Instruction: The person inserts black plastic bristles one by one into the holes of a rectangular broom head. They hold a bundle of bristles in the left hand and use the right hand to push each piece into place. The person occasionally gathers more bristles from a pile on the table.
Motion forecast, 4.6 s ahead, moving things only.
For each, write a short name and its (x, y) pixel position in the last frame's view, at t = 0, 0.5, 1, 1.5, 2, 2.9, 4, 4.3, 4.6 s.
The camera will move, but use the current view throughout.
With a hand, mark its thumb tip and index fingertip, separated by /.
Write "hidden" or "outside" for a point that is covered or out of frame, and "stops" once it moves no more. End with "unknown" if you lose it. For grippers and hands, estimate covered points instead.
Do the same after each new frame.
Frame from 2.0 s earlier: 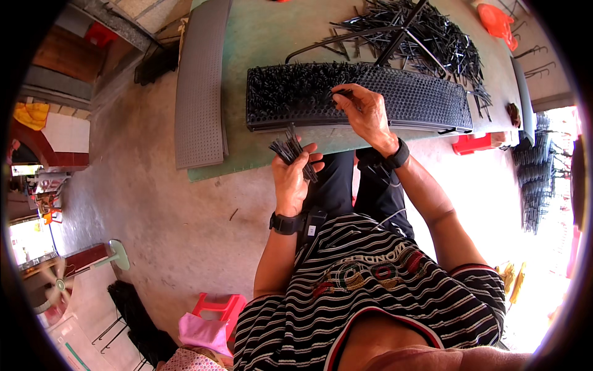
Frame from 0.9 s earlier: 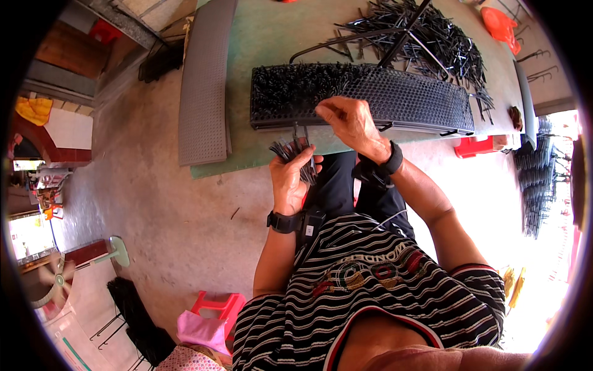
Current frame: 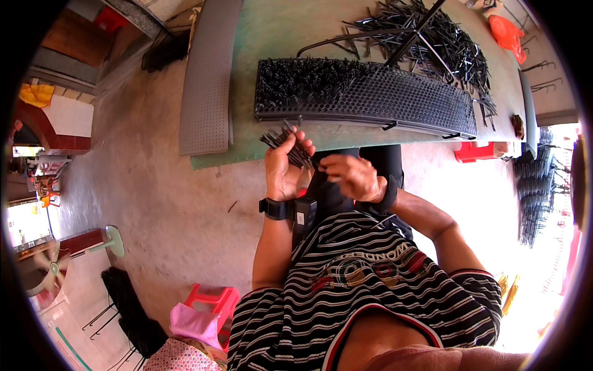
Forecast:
bundle of black plastic bristles: (288, 147) (291, 148) (297, 147) (288, 149) (289, 149) (293, 148) (303, 151) (311, 149) (318, 150)
single black plastic bristle: (318, 165) (311, 136) (315, 144) (316, 99) (307, 100) hidden hidden hidden hidden
left hand: (290, 134)/(294, 128) (299, 140)/(300, 133) (309, 143)/(309, 136) (299, 144)/(299, 136) (302, 144)/(301, 139) (306, 143)/(305, 136) (315, 145)/(319, 140) (326, 147)/(328, 142) (332, 149)/(334, 144)
right hand: (332, 174)/(329, 168) (321, 167)/(317, 157) (319, 125)/(317, 127) (317, 96)/(319, 90) (305, 108)/(310, 102) (315, 100)/(312, 93) (327, 96)/(329, 91) (317, 129)/(320, 122) (328, 122)/(327, 121)

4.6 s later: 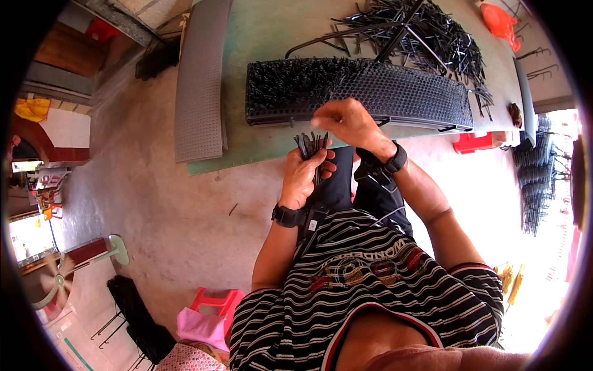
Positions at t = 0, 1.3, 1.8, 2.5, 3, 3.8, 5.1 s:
bundle of black plastic bristles: (312, 150) (317, 149) (315, 151) (327, 149) (320, 143) (317, 150) (328, 143)
single black plastic bristle: hidden hidden hidden (333, 128) (350, 101) hidden hidden
left hand: (326, 149)/(328, 143) (330, 149)/(334, 140) (326, 150)/(331, 142) (338, 149)/(344, 139) (327, 136)/(334, 132) (320, 143)/(330, 141) (337, 139)/(343, 130)
right hand: (320, 122)/(319, 121) (321, 123)/(322, 124) (335, 91)/(335, 83) (335, 109)/(333, 113) (354, 90)/(352, 90) (327, 96)/(329, 94) (366, 106)/(368, 102)

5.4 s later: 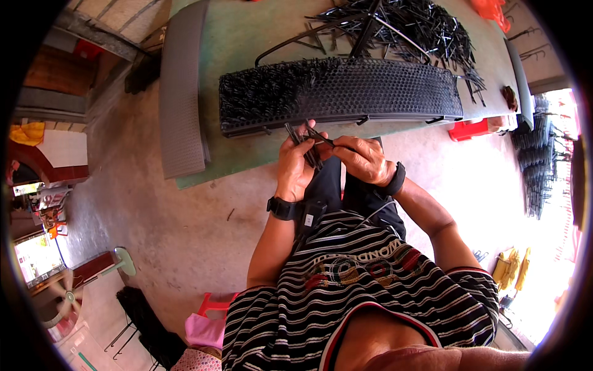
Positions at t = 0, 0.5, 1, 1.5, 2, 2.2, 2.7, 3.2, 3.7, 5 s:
bundle of black plastic bristles: (303, 146) (310, 143) (307, 138) (307, 139) (299, 137) (298, 137) (302, 138) (302, 139) (306, 142) (290, 145)
single black plastic bristle: (321, 137) (333, 129) hidden hidden hidden hidden hidden hidden hidden hidden
left hand: (310, 137)/(311, 121) (315, 134)/(318, 123) (316, 133)/(316, 128) (314, 132)/(318, 128) (306, 135)/(309, 131) (305, 135)/(307, 133) (308, 133)/(309, 128) (309, 134)/(309, 131) (312, 135)/(312, 128) (297, 142)/(298, 135)
right hand: (342, 149)/(338, 146) (349, 144)/(348, 137) (340, 125)/(340, 118) (336, 138)/(330, 128) (334, 69)/(338, 63) (331, 69)/(333, 64) (313, 114)/(313, 109) (329, 72)/(333, 67) (312, 118)/(318, 116) (315, 91)/(315, 83)

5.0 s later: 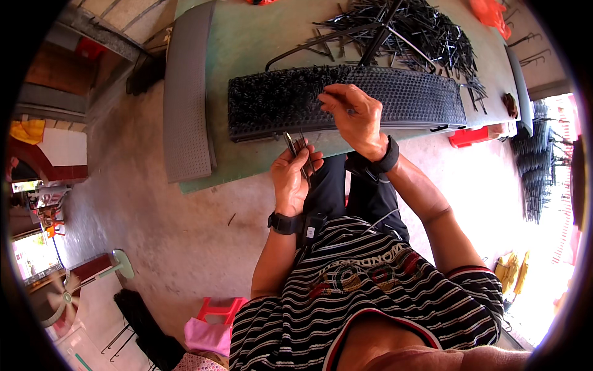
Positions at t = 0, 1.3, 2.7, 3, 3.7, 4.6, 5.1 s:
bundle of black plastic bristles: (298, 151) (304, 150) (327, 153) (334, 151) (348, 152) hidden hidden
single black plastic bristle: hidden hidden (327, 147) (334, 145) (348, 146) (356, 65) (340, 70)
left hand: (305, 148)/(306, 141) (306, 145)/(309, 137) (323, 145)/(324, 138) (331, 143)/(333, 136) (346, 149)/(349, 145) (333, 133)/(332, 131) (330, 132)/(327, 130)
right hand: (327, 98)/(327, 90) (330, 91)/(331, 84) (325, 130)/(326, 135) (337, 133)/(332, 131) (353, 140)/(350, 139) (354, 70)/(358, 59) (343, 70)/(342, 67)

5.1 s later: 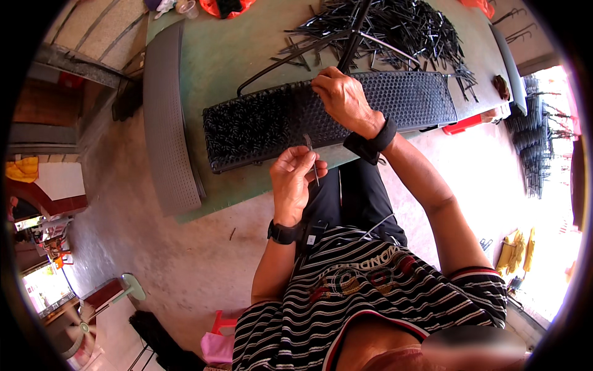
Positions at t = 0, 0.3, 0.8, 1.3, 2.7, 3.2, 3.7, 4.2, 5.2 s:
pile of black plastic bristles: (389, 32) (389, 32) (389, 32) (389, 32) (389, 32) (389, 32) (379, 26) (376, 26) (364, 29)
single black plastic bristle: (312, 160) (331, 161) (335, 72) hidden hidden hidden hidden hidden hidden
left hand: (311, 154)/(308, 151) (325, 149)/(324, 143) (325, 150)/(325, 140) (324, 155)/(319, 140) (327, 127)/(323, 115) (315, 131)/(312, 123) (324, 130)/(320, 121) (325, 133)/(319, 124) (328, 133)/(323, 122)
right hand: (318, 85)/(317, 81) (323, 134)/(324, 132) (333, 76)/(339, 68) (359, 79)/(358, 66) (488, 87)/(493, 89) (456, 29)/(474, 35) (434, 21)/(452, 23) (428, 18)/(436, 17) (419, 37)/(424, 35)

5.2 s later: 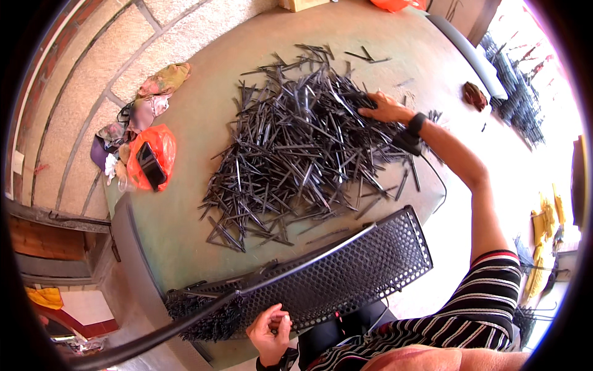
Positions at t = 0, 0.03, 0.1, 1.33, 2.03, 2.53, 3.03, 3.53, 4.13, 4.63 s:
pile of black plastic bristles: (292, 144) (293, 143) (292, 141) (305, 139) (305, 139) (301, 142) (300, 141) (301, 143) (300, 139) (295, 140)
right hand: (360, 111)/(366, 98) (360, 111)/(366, 100) (360, 107)/(365, 95) (406, 100)/(408, 93) (438, 139)/(442, 139) (390, 132)/(401, 116) (384, 146)/(398, 124) (384, 144)/(397, 131) (381, 136)/(391, 120) (380, 137)/(389, 116)

